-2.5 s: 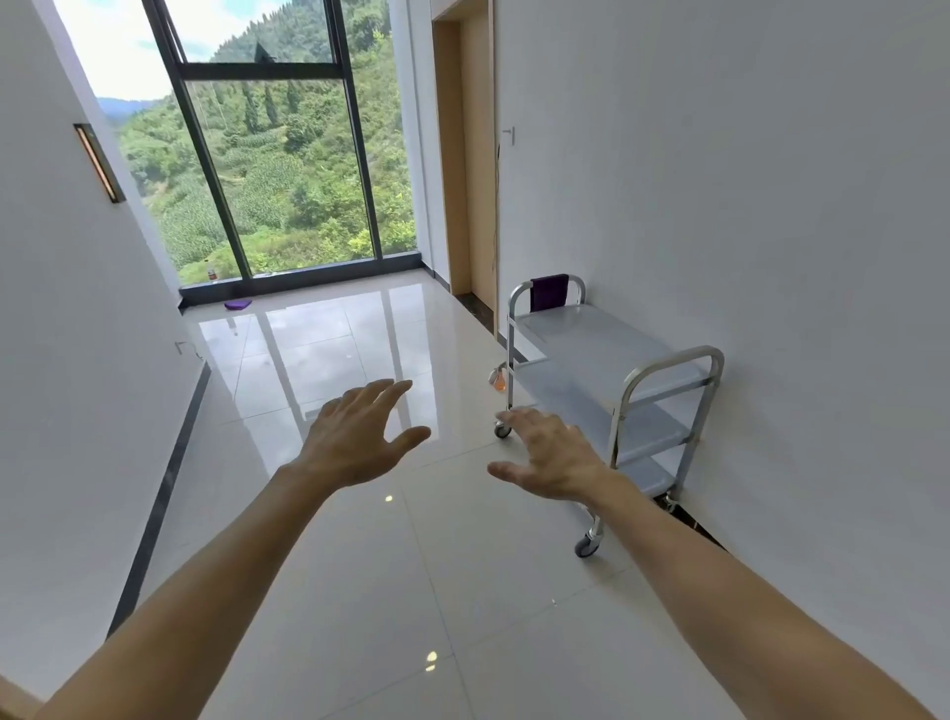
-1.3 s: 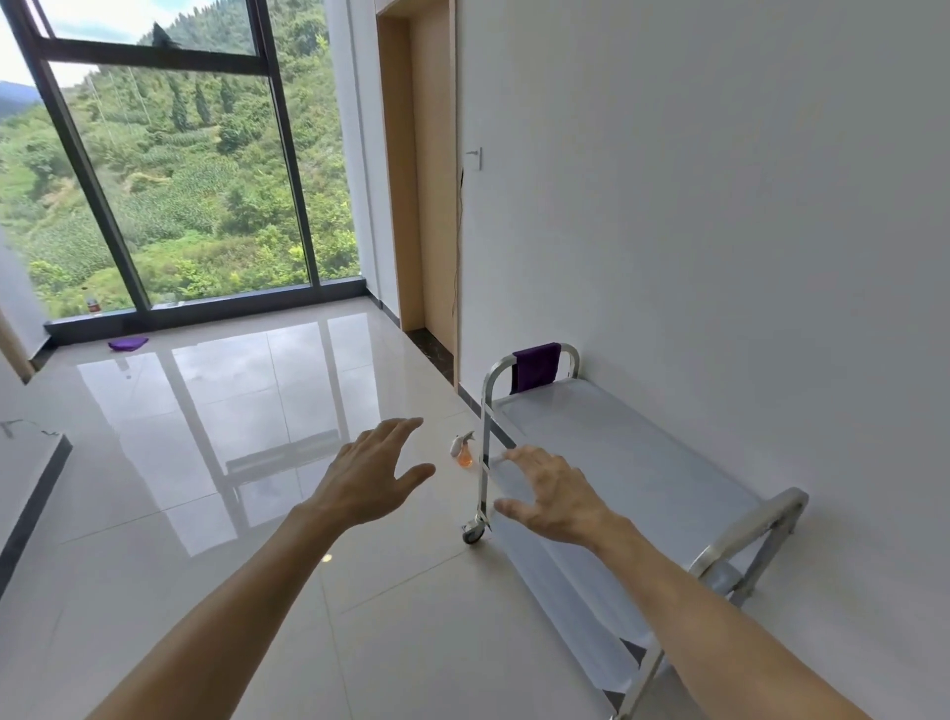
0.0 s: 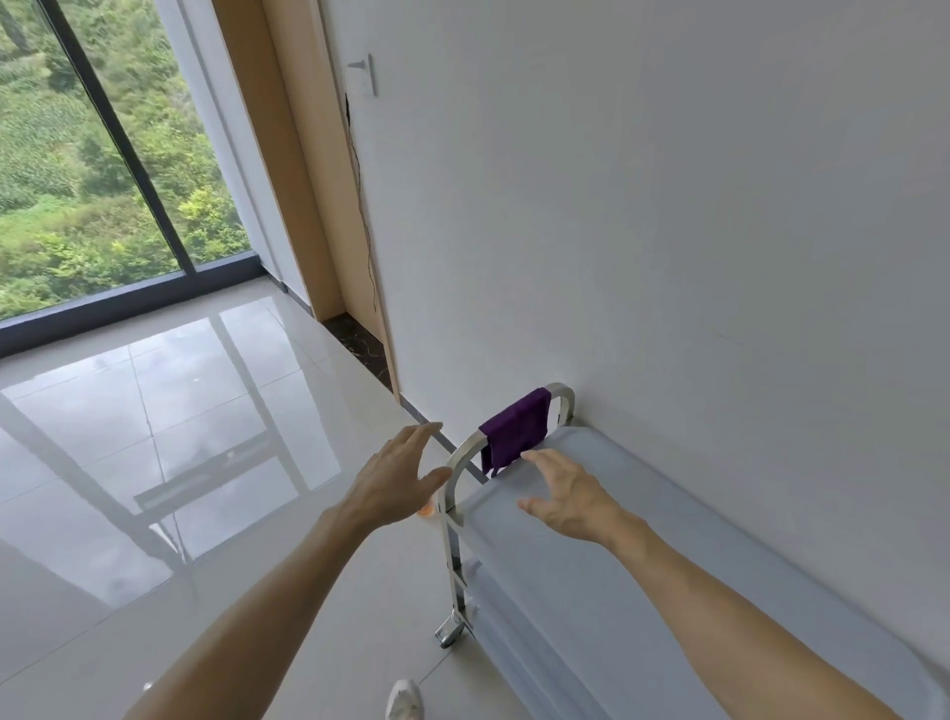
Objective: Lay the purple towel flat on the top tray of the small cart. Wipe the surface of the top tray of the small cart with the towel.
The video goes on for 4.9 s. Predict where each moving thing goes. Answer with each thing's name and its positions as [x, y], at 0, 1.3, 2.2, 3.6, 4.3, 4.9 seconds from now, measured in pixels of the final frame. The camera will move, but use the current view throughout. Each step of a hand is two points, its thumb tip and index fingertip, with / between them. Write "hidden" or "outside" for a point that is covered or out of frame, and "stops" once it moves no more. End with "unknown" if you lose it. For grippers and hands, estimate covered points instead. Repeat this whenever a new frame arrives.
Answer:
purple towel: [515, 429] [520, 421] [516, 397] [542, 529] [539, 540] [497, 532]
left hand: [453, 466]/[440, 420] [493, 422]/[494, 420] [484, 362]/[491, 362] [524, 475]/[530, 482] [570, 539]/[585, 515] [519, 544]/[534, 517]
right hand: [520, 497]/[525, 450] [537, 393]/[555, 387] [557, 385]/[547, 373] [593, 545]/[592, 544] [598, 580]/[619, 582] [597, 593]/[624, 582]

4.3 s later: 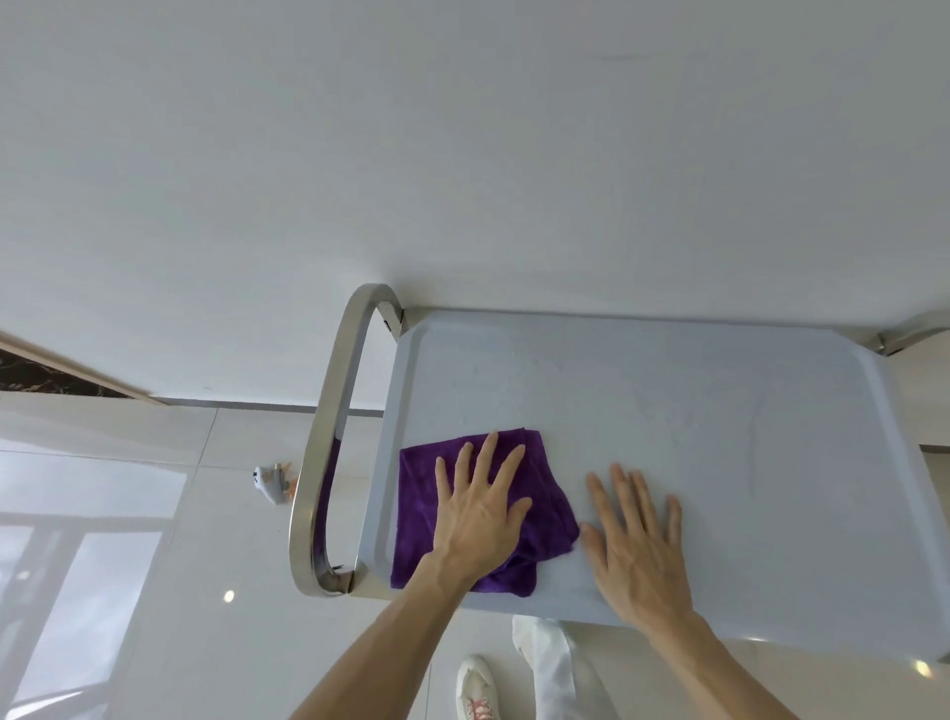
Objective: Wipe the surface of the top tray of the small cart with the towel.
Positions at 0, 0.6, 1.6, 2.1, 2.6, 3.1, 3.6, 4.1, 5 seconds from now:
purple towel: [479, 508] [427, 542] [502, 418] [473, 361] [485, 433] [519, 533] [530, 533] [581, 557] [608, 392]
left hand: [524, 497]/[516, 447] [469, 551]/[459, 497] [548, 417]/[526, 375] [508, 353]/[483, 319] [517, 440]/[511, 395] [571, 543]/[557, 486] [572, 540]/[556, 485] [615, 580]/[615, 523] [652, 393]/[630, 354]
right hand: [589, 523]/[597, 489] [588, 527]/[600, 482] [589, 524]/[600, 479] [588, 526]/[599, 481] [586, 524]/[598, 479] [617, 517]/[610, 483] [706, 527]/[710, 486] stops

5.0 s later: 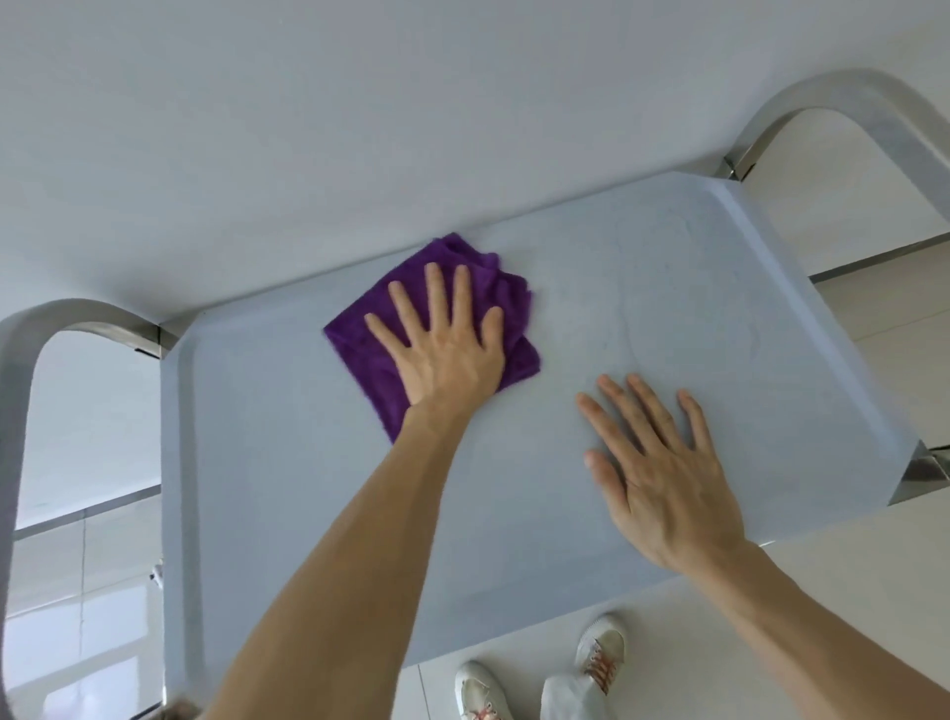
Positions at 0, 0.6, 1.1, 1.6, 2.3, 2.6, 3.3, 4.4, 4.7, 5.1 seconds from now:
purple towel: [436, 331] [443, 297] [578, 282] [569, 282] [590, 290] [694, 252] [709, 245] [752, 445] [686, 424] [838, 460]
left hand: [494, 313]/[458, 275] [494, 289]/[458, 248] [528, 330]/[508, 284] [507, 374]/[467, 333] [494, 377]/[465, 340] [495, 377]/[464, 338] stops
right hand: [600, 448]/[595, 393] [598, 450]/[593, 396] [595, 451]/[592, 395] [568, 323]/[566, 294] [539, 310]/[548, 256] [640, 261]/[651, 214] [644, 248]/[668, 205] [689, 470]/[682, 404] [602, 437]/[625, 371] [773, 507]/[777, 431]

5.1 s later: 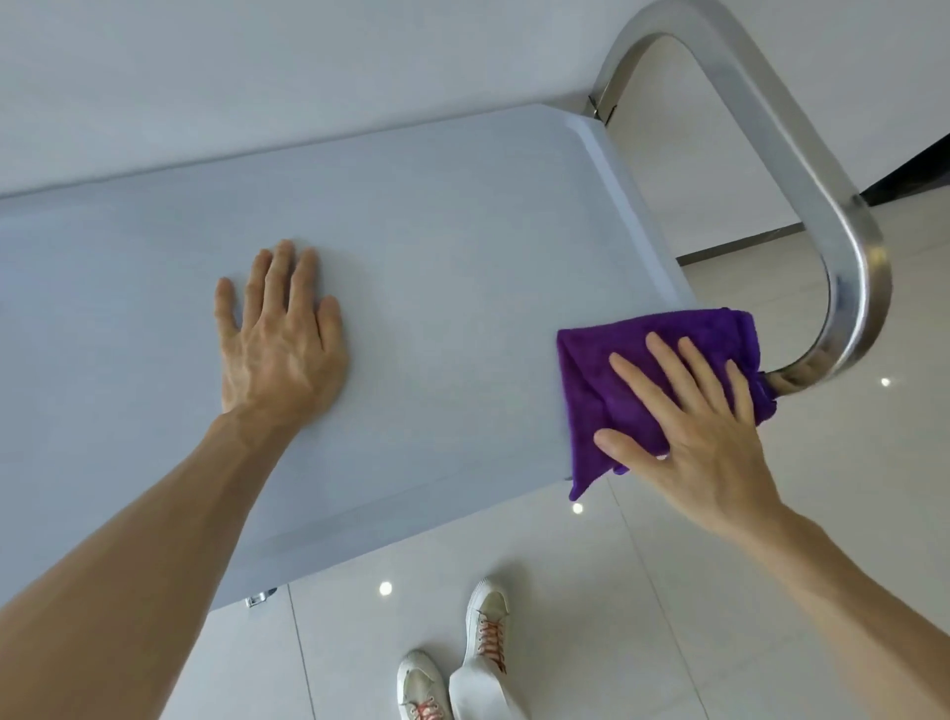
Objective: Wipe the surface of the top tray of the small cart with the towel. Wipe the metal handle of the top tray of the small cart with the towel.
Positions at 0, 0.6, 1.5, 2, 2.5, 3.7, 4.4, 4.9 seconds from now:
purple towel: [658, 386] [664, 390] [565, 168] [613, 314] [649, 409] [806, 209] [798, 361] [726, 135]
left hand: [319, 299]/[299, 254] [502, 346]/[493, 291] [510, 349]/[495, 303] [509, 358]/[489, 312] [508, 351]/[496, 305] [514, 348]/[496, 303] [567, 306]/[551, 256] [575, 311]/[550, 270]
right hand: [599, 434]/[613, 364] [605, 411]/[625, 346] [514, 167]/[537, 121] [539, 351]/[544, 278] [648, 446]/[603, 414] [812, 174]/[806, 142] [755, 386]/[790, 341] [712, 123]/[703, 93]

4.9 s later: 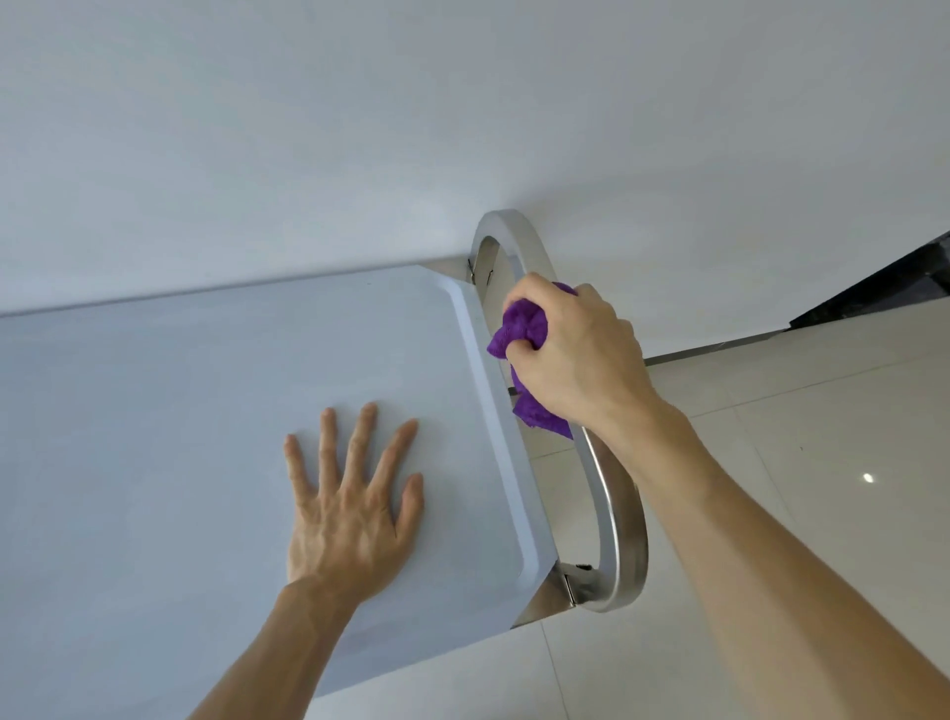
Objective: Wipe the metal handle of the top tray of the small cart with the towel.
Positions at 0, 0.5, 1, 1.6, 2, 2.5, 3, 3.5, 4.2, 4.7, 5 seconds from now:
purple towel: [531, 349] [500, 263] [498, 273] [581, 457] [586, 502] outside hidden hidden outside outside outside
left hand: [409, 482]/[400, 431] [411, 481]/[402, 428] [409, 481]/[400, 428] [412, 477]/[404, 424] [367, 695]/[390, 661] outside unknown
right hand: [516, 338]/[508, 311] [480, 243]/[472, 234] [490, 250]/[476, 227] [567, 492]/[552, 453] [544, 541]/[555, 486] outside/[554, 651] unknown

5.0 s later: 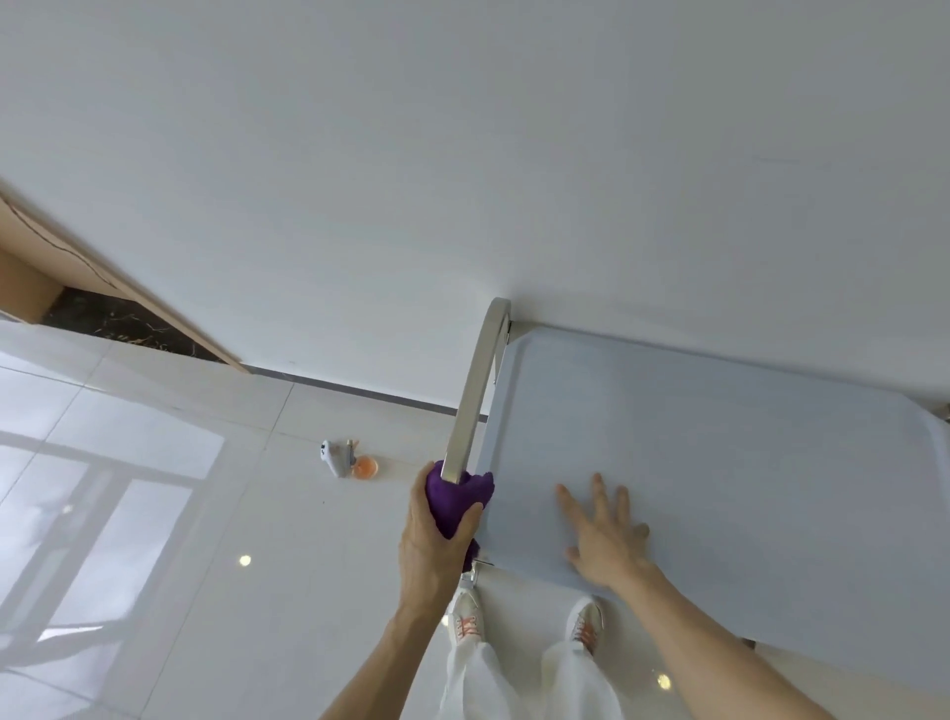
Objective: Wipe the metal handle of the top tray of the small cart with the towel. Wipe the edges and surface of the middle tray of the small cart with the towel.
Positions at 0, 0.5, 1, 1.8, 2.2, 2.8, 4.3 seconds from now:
purple towel: [457, 500] [469, 464] [471, 453] [504, 323] [503, 323] [464, 419] [517, 599]
left hand: [476, 508]/[437, 466] [481, 465]/[449, 420] [488, 459]/[460, 400] [512, 314]/[516, 305] [514, 318]/[517, 305] [480, 456]/[487, 433] [510, 593]/[526, 603]
right hand: [570, 547]/[561, 485] [568, 545]/[564, 486] [568, 548]/[565, 486] [582, 614]/[572, 529] [569, 544]/[567, 480] [570, 543]/[561, 484] [586, 542]/[582, 531]

